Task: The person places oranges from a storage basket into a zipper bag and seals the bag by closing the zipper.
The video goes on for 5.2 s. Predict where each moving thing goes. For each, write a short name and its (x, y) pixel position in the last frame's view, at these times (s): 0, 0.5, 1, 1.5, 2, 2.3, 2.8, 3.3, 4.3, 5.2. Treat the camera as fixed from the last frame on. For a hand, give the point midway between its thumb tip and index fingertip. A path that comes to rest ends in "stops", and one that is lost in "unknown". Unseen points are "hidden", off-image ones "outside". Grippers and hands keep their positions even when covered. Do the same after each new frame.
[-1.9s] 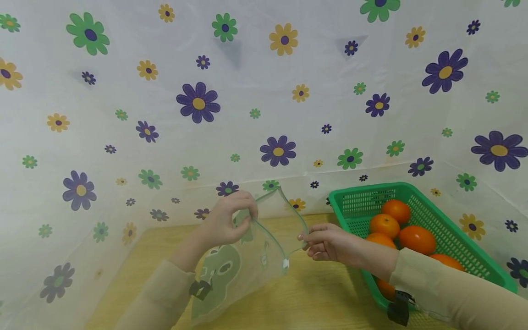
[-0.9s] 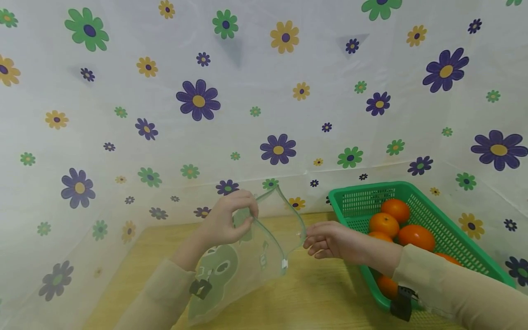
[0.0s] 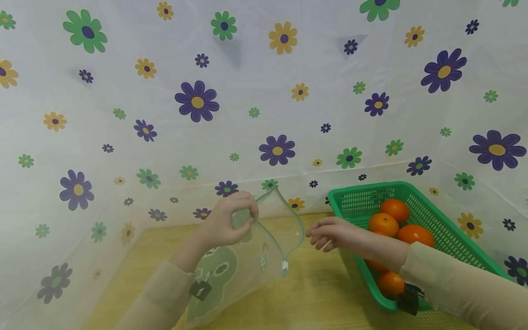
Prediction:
right hand: (298, 229) (301, 230) (303, 230) (309, 230) (318, 227) (325, 227) (334, 227) (338, 232) (349, 251) (351, 255)

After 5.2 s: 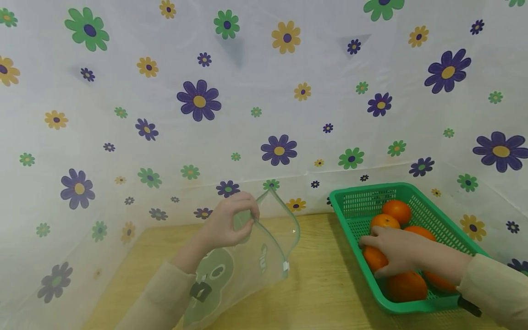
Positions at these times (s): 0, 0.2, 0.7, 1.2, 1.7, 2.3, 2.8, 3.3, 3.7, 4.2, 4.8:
orange: (379, 256) (379, 256) (379, 254) (378, 252) (375, 248) (372, 241) (369, 239) (361, 231) (353, 228) (341, 228) (327, 225)
right hand: (353, 256) (354, 258) (354, 256) (354, 254) (352, 250) (347, 242) (344, 238) (337, 232) (329, 230) (319, 228) (305, 227)

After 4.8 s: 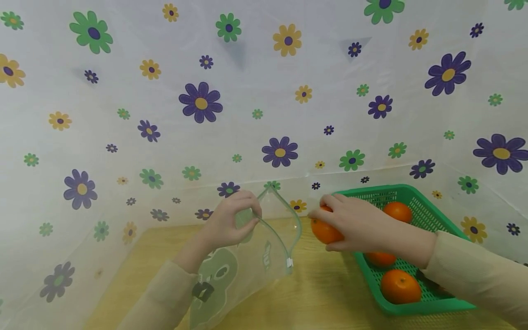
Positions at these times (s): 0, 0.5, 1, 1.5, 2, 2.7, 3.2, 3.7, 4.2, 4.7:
orange: (328, 226) (317, 223) (309, 221) (303, 221) (299, 221) (295, 220) (294, 221) (295, 222) (295, 224) hidden
right hand: (306, 228) (296, 225) (290, 222) (284, 222) (279, 221) (277, 221) (276, 223) (277, 223) (278, 221) (279, 218)

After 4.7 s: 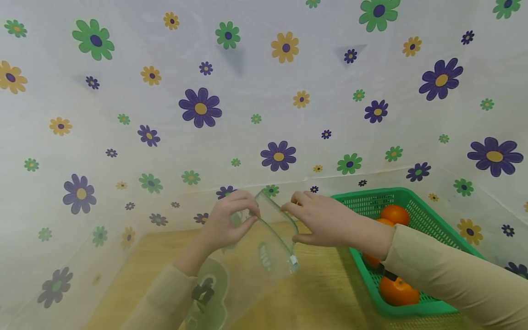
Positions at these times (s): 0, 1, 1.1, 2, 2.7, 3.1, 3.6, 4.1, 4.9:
right hand: (278, 221) (285, 221) (285, 221) (299, 220) (311, 222) (316, 224) (324, 224) (333, 228) (345, 231)

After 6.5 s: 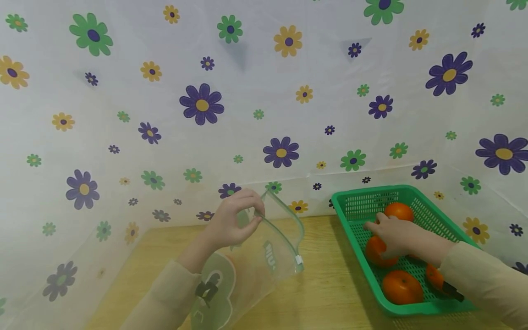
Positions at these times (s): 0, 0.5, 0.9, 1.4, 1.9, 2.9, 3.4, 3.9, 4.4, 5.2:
orange: (383, 251) (383, 251) (383, 251) (382, 253) (382, 252) hidden hidden (383, 253) (381, 246) (379, 239)
right hand: (359, 236) (362, 241) (363, 243) stops

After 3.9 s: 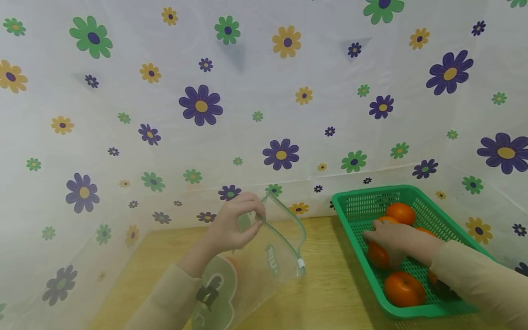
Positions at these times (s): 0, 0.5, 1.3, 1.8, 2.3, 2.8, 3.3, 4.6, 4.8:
orange: (383, 253) (381, 246) (379, 239) (372, 234) (368, 231) (361, 226) (351, 224) (331, 224) (327, 224)
right hand: (366, 248) (364, 244) (362, 237) (354, 233) (350, 229) (342, 224) (333, 222) (315, 222) (311, 222)

